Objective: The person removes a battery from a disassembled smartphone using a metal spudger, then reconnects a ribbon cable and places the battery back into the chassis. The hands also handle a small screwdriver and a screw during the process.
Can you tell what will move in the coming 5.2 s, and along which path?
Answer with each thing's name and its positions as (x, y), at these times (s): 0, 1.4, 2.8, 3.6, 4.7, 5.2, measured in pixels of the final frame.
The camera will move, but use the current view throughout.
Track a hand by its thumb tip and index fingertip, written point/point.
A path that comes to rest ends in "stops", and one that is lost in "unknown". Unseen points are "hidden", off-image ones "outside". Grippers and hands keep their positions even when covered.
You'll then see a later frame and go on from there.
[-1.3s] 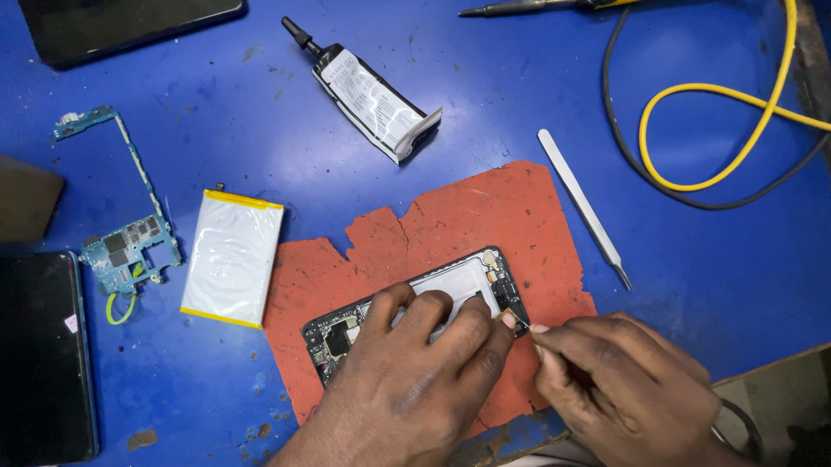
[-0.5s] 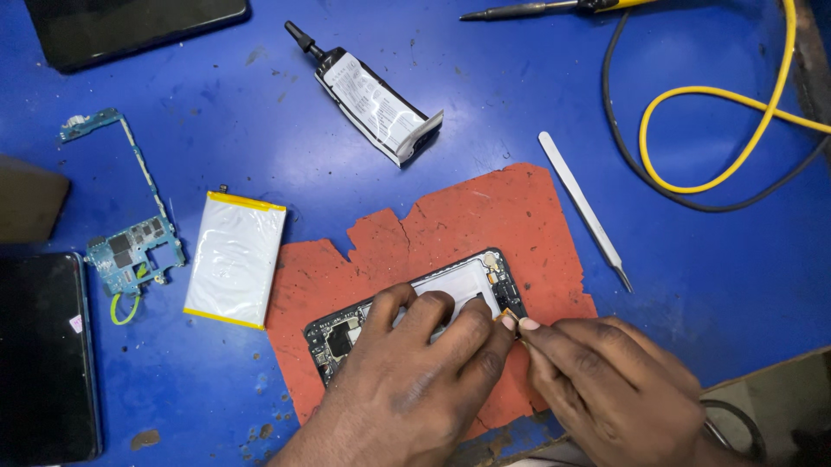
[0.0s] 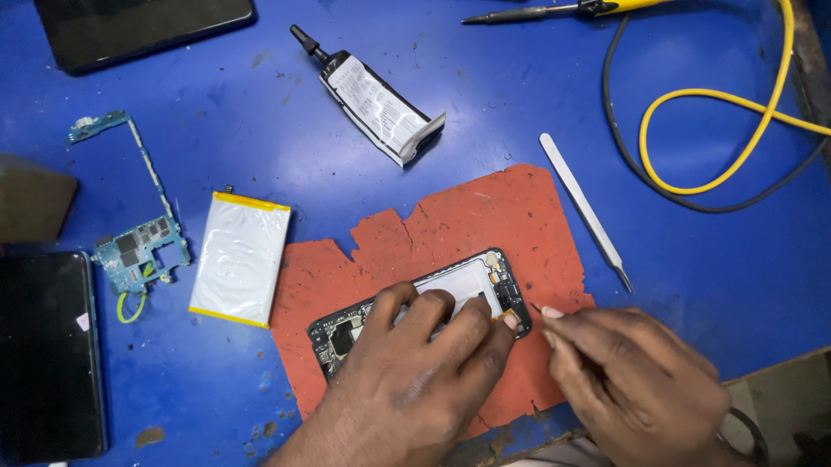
black ribbon cable with orange connector: (539, 311) (394, 377) (357, 378) (359, 374) (352, 382) (354, 383)
left hand: (476, 377)/(503, 321) (311, 460)/(311, 419) (342, 461)/(343, 414) (351, 459)/(351, 402) (328, 456)/(327, 410) (326, 458)/(329, 406)
right hand: (556, 329)/(561, 306) (419, 377)/(401, 364) (406, 390)/(371, 368) (398, 386)/(370, 365) stops

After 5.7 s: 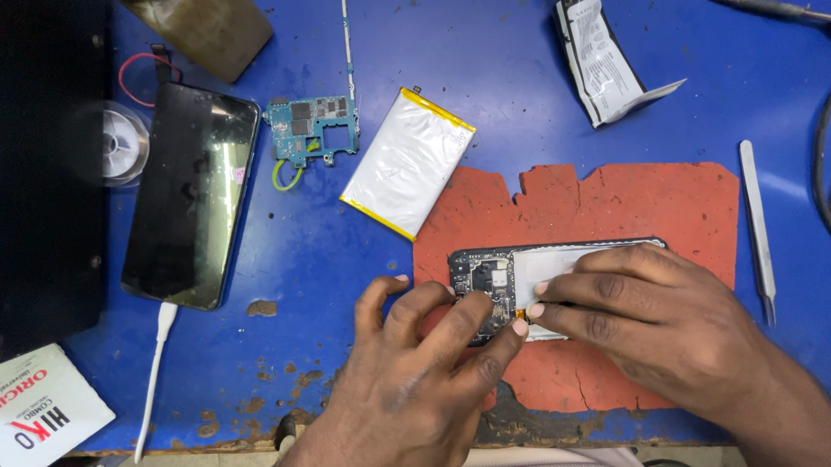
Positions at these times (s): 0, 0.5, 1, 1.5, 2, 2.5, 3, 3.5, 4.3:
black ribbon cable with orange connector: (523, 314) (524, 314) (521, 314) (526, 317) (566, 306) (578, 316) (563, 319) (557, 318) hidden
left hand: (476, 394)/(510, 341) (476, 392)/(509, 341) (473, 400)/(507, 337) (475, 395)/(506, 335) (489, 392)/(511, 329) (476, 386)/(511, 328) (479, 367)/(491, 313) (461, 357)/(471, 308) (451, 350)/(459, 294)
right hand: (571, 330)/(548, 307) (569, 332)/(549, 306) (573, 330)/(549, 305) (569, 332)/(549, 308) (603, 304)/(598, 286) (619, 296)/(620, 287) (600, 306)/(586, 292) (544, 353)/(531, 323) (523, 351)/(502, 327)

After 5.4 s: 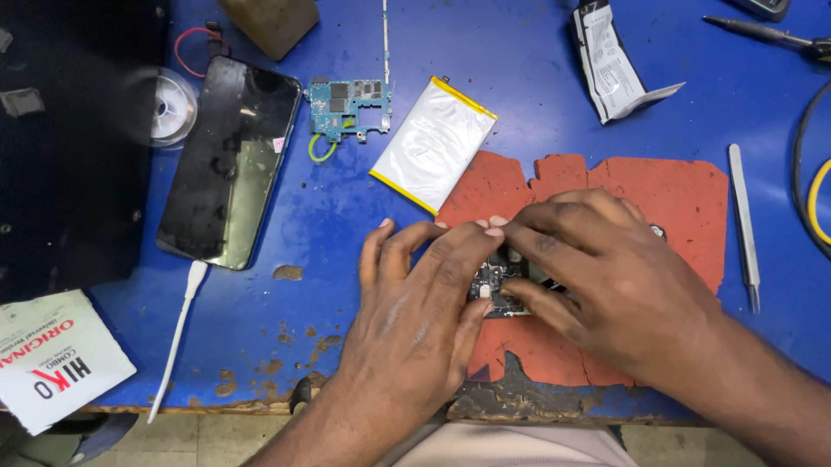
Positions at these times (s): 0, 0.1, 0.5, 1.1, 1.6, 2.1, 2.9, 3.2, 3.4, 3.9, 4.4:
left hand: (484, 308)/(493, 227) (482, 309)/(489, 223) (439, 305)/(464, 224) (467, 330)/(500, 256) (496, 320)/(502, 263) (519, 311)/(522, 233) (539, 311)/(530, 225) (540, 308)/(533, 226) (540, 309)/(530, 227) (540, 309)/(530, 226) (537, 308)/(536, 218)
right hand: (518, 297)/(508, 230) (514, 300)/(505, 238) (510, 299)/(501, 239) (544, 270)/(557, 211) (574, 249)/(555, 211) (576, 257)/(546, 223) (703, 234)/(674, 204) (688, 249)/(667, 217) (679, 251)/(662, 224) (645, 255)/(616, 222) (593, 258)/(564, 223)

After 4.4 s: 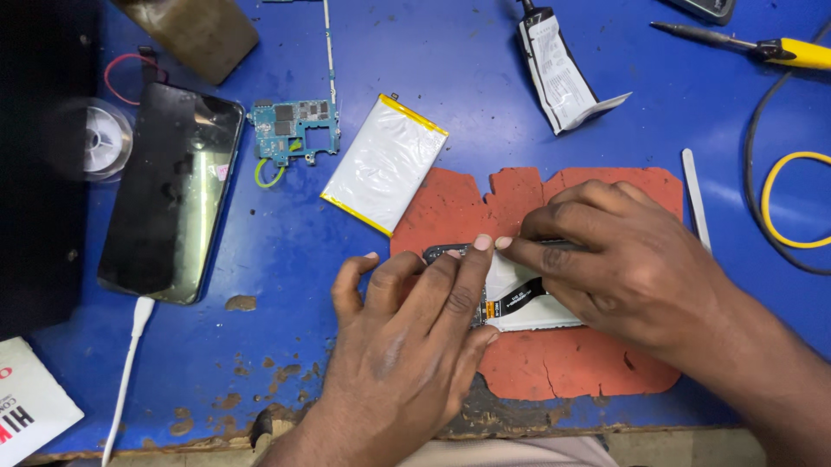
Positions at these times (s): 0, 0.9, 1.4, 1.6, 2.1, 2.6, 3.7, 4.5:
left hand: (486, 334)/(477, 244) (492, 340)/(477, 243) (490, 340)/(474, 246) (490, 339)/(474, 247) (487, 338)/(472, 245) (485, 338)/(471, 244) (513, 339)/(487, 261) (481, 321)/(478, 299)
right hand: (543, 278)/(510, 245) (590, 232)/(595, 213) (587, 241)/(597, 219) (586, 243)/(599, 229) (528, 247)/(544, 227) (504, 255)/(522, 229) (588, 337)/(564, 234) (706, 97)/(718, 64)

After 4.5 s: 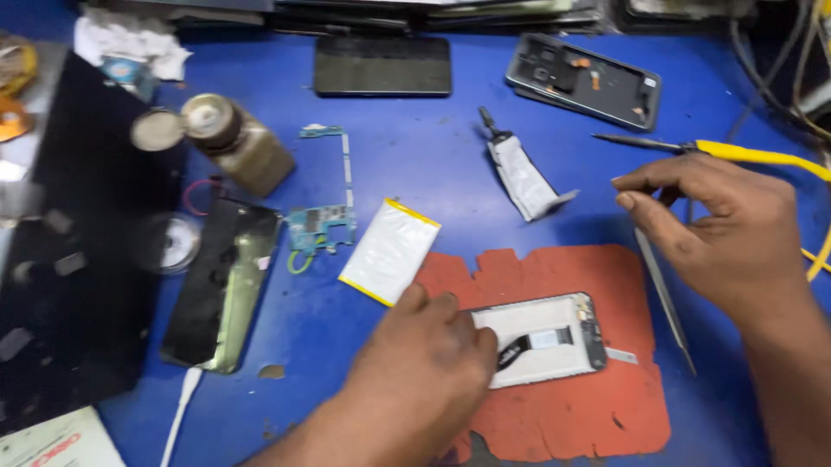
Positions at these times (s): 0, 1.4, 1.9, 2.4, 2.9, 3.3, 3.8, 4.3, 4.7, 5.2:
silver battery with yellow edges: (390, 252) (455, 195) (518, 292) (543, 289) (533, 335) (528, 334) (524, 334) (530, 329) (528, 336) (531, 344)
left hand: (466, 377)/(462, 358) (462, 375)/(451, 358) (475, 298)/(473, 260) (481, 326)/(476, 299) (436, 328)/(457, 307) (437, 341)/(446, 334) (449, 356)/(436, 348) (444, 352)/(444, 341) (443, 359)/(442, 348) (451, 350)/(461, 344)
right hand: (612, 201)/(614, 180) (449, 226)/(446, 181) (553, 286)/(542, 287) (568, 344)/(555, 278) (565, 378)/(524, 318) (560, 382)/(519, 319) (556, 380)/(520, 320) (582, 349)/(560, 312) (577, 371)/(536, 346) (611, 283)/(605, 269)

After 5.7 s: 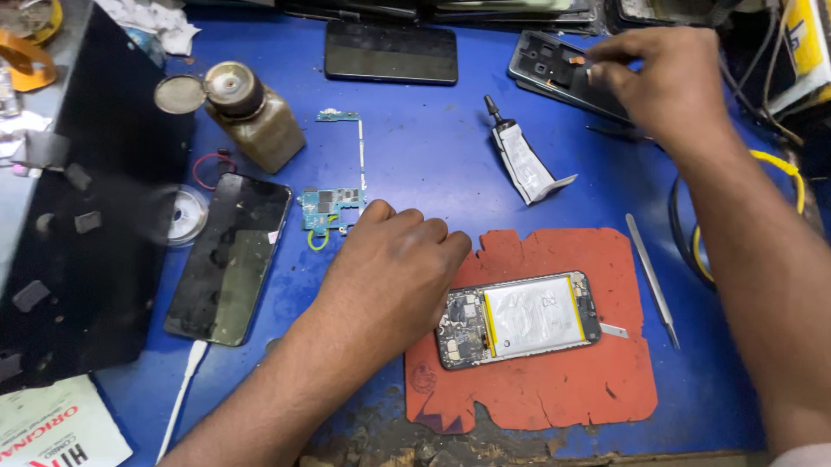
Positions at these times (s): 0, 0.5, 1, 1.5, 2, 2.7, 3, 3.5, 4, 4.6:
small camera module: (576, 60) (563, 123) (549, 186) (535, 250) (524, 273) (466, 306) (461, 304) stops
left hand: (434, 272)/(444, 265) (420, 265)/(431, 256) (417, 263)/(428, 251) (506, 281)/(498, 238) (518, 275)/(506, 277) (445, 255)/(443, 255) (435, 271)/(435, 270) (444, 281)/(449, 278) (453, 287)/(461, 280) (451, 288)/(461, 278)
right hand: (599, 74)/(597, 53) (584, 59)/(572, 51) (589, 50)/(585, 34) (559, 243)/(542, 232) (539, 273)/(530, 260) (490, 317)/(491, 301) (471, 323)/(466, 306) (497, 326)/(488, 304) (495, 345)/(467, 318) (510, 332)/(488, 312)

